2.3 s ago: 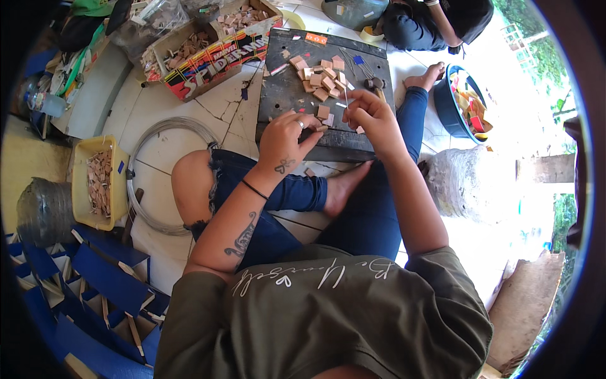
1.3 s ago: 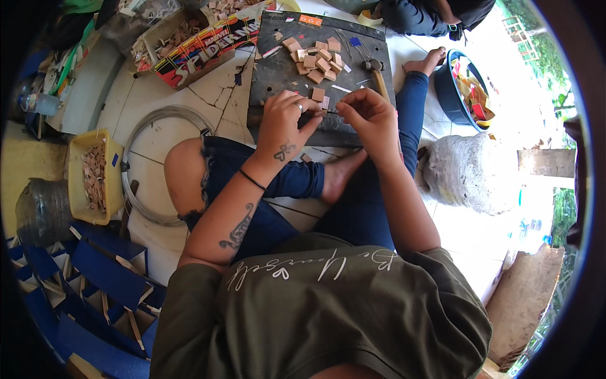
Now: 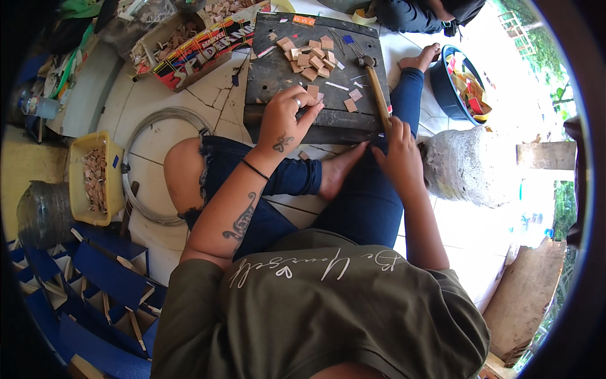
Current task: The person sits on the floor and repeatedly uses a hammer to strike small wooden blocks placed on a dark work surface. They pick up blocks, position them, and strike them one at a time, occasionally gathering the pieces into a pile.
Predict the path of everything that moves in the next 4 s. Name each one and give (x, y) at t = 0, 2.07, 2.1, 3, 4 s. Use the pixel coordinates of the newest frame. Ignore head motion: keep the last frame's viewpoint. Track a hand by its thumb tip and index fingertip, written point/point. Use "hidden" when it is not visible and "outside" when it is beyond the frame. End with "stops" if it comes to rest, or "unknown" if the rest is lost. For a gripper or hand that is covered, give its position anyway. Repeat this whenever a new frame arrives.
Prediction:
wooden-handled hammer: (381, 100) (390, 125) (390, 125) (370, 146) (399, 128)
left hand: (320, 106)/(314, 106) (311, 104)/(305, 105) (308, 104)/(302, 105) (305, 120)/(308, 114) (307, 116)/(309, 108)
right hand: (377, 144)/(390, 117) (401, 181)/(402, 158) (401, 180)/(401, 158) (386, 188)/(383, 161) (407, 181)/(411, 153)

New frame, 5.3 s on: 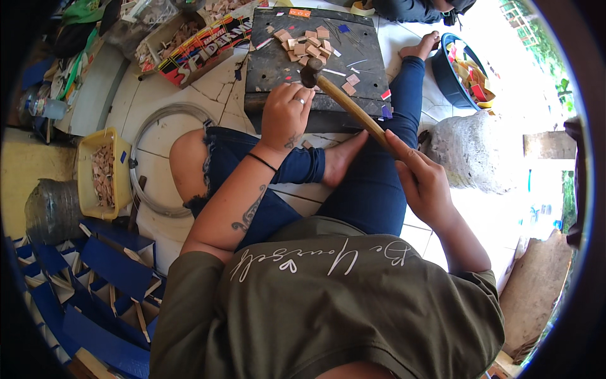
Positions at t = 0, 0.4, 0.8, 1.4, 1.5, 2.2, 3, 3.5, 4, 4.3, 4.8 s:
wooden-handled hammer: (355, 111) (361, 102) (361, 109) (381, 87) (353, 58) (353, 58) (353, 58) (353, 58) (353, 58) (353, 58) (382, 95)
small wooden block: (311, 75) (311, 75) (311, 75) (311, 75) (311, 75) (311, 75) (313, 99) (313, 98) (311, 98) (312, 93) (307, 94)
thin metal pin: hidden hidden hidden hidden hidden hidden (343, 67) (320, 94) (315, 93) hidden hidden
left hand: (313, 94)/(309, 92) (312, 94)/(309, 90) (312, 94)/(310, 92) (119, 139)/(119, 137) (104, 153)/(104, 153) (263, 66)/(262, 53) (315, 105)/(311, 98) (313, 106)/(311, 101) (314, 104)/(311, 100) (320, 98)/(315, 97) (318, 96)/(313, 98)
right hand: (400, 164)/(393, 128) (400, 165)/(393, 130) (402, 162)/(394, 128) (392, 131)/(402, 106) (392, 118)/(404, 93) (342, 37)/(346, 32) (343, 73)/(340, 68) (323, 90)/(327, 87) (320, 92)/(323, 87) (324, 92)/(329, 83) (392, 143)/(395, 121)

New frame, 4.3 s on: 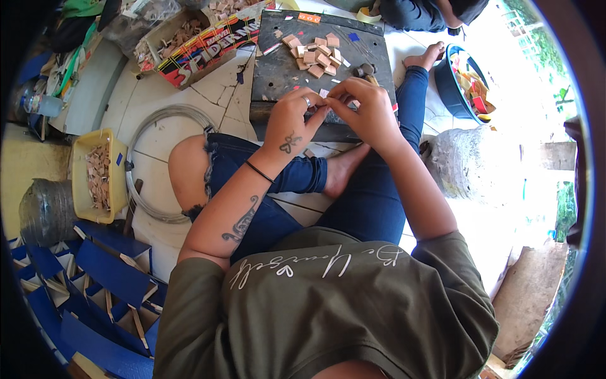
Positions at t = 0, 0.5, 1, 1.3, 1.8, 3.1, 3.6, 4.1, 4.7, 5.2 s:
wooden-handled hammer: (374, 82) (393, 112) (381, 143) (384, 139) (380, 144) (370, 140) (364, 144) (371, 134) (387, 116) (366, 106)
left hand: (327, 110)/(323, 108) (326, 107)/(321, 109) (326, 108)/(322, 109) (326, 107)/(321, 108) (326, 109)/(323, 110) (327, 107)/(324, 106) (325, 106)/(322, 105) (327, 107)/(325, 107) (330, 110)/(327, 109) (213, 111)/(213, 110)
right hand: (333, 104)/(337, 94) (396, 157)/(400, 135) (403, 186)/(401, 155) (401, 185)/(405, 152) (397, 184)/(398, 154) (395, 182)/(394, 144) (398, 182)/(393, 146) (405, 177)/(398, 140) (406, 161)/(406, 128) (388, 137)/(392, 119)

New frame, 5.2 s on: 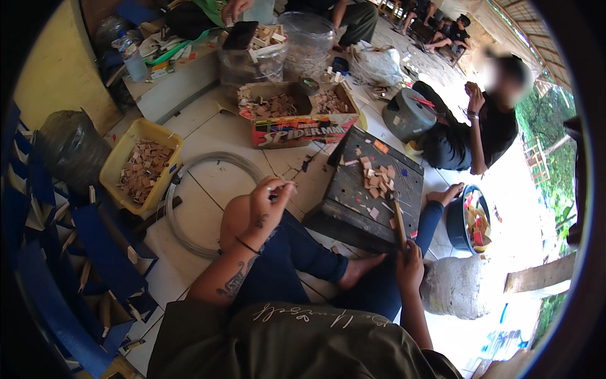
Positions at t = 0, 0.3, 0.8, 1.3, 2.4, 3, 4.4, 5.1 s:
small wooden block: hidden hidden hidden hidden (365, 210) (402, 208) (367, 222) (367, 222)
thin metal pin: hidden hidden hidden hidden (405, 187) (411, 214) (376, 221) (372, 222)
left hand: (292, 188)/(291, 187) (222, 177)/(223, 176) (122, 166)/(129, 166) (310, 178)/(314, 163) (366, 218)/(370, 212) (401, 211)/(400, 207) (364, 226)/(366, 222) (365, 226)/(365, 221)
right hand: (401, 253)/(409, 241) (406, 252)/(417, 240) (417, 229)/(429, 214) (406, 187)/(410, 183) (408, 202)/(404, 189) (412, 234)/(417, 220) (381, 221)/(383, 219) (376, 221)/(379, 220)

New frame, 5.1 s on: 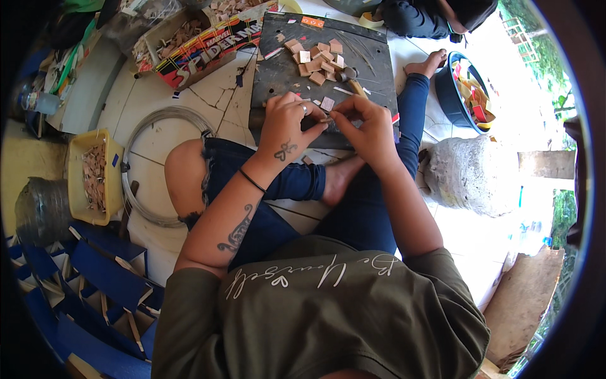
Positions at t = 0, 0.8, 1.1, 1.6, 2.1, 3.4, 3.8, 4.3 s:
wooden-handled hammer: (360, 91) (360, 91) (360, 91) (377, 117) (382, 145) (389, 142) (376, 145) (377, 148)
left hand: (323, 125)/(320, 119) (325, 124)/(322, 120) (329, 120)/(323, 117) stops
right hand: (335, 116)/(338, 112) (333, 117)/(335, 112) (332, 116)/(336, 110) (389, 163)/(397, 139) (403, 201)/(409, 166) (410, 196)/(409, 164) (407, 196)/(406, 162) (410, 193)/(406, 161)

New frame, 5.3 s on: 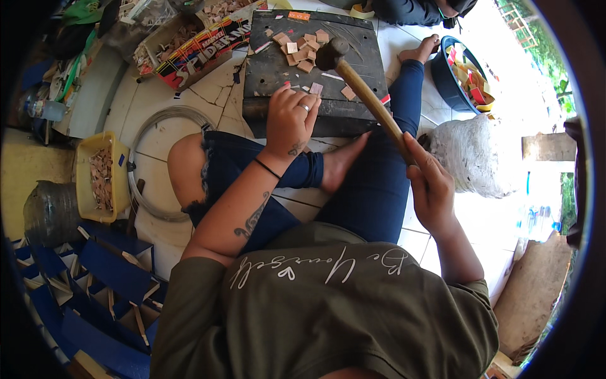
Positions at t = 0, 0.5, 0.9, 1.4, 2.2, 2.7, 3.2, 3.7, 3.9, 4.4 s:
small wooden block: (305, 65) (305, 65) (305, 65) (305, 65) (302, 70) (312, 102) (313, 102) (313, 102) (313, 102) hidden
thin metal pin: hidden hidden hidden hidden (343, 44) (329, 90) (318, 98) (318, 99) (316, 99) hidden
left hand: (319, 102)/(317, 99) (319, 102)/(317, 100) (156, 124)/(160, 123) (152, 116)/(146, 110) (309, 71)/(303, 63) (311, 108)/(310, 103) (313, 109)/(310, 105) (313, 109)/(309, 105) (313, 108)/(310, 104) (318, 100)/(314, 98)
right hand: (409, 168)/(402, 134) (407, 163)/(402, 134) (403, 133)/(403, 115) (387, 78)/(388, 60) (354, 48)/(355, 50) (334, 90)/(333, 82) (320, 95)/(326, 91) (319, 96)/(324, 92) (319, 96)/(325, 92) (348, 102)/(357, 80)

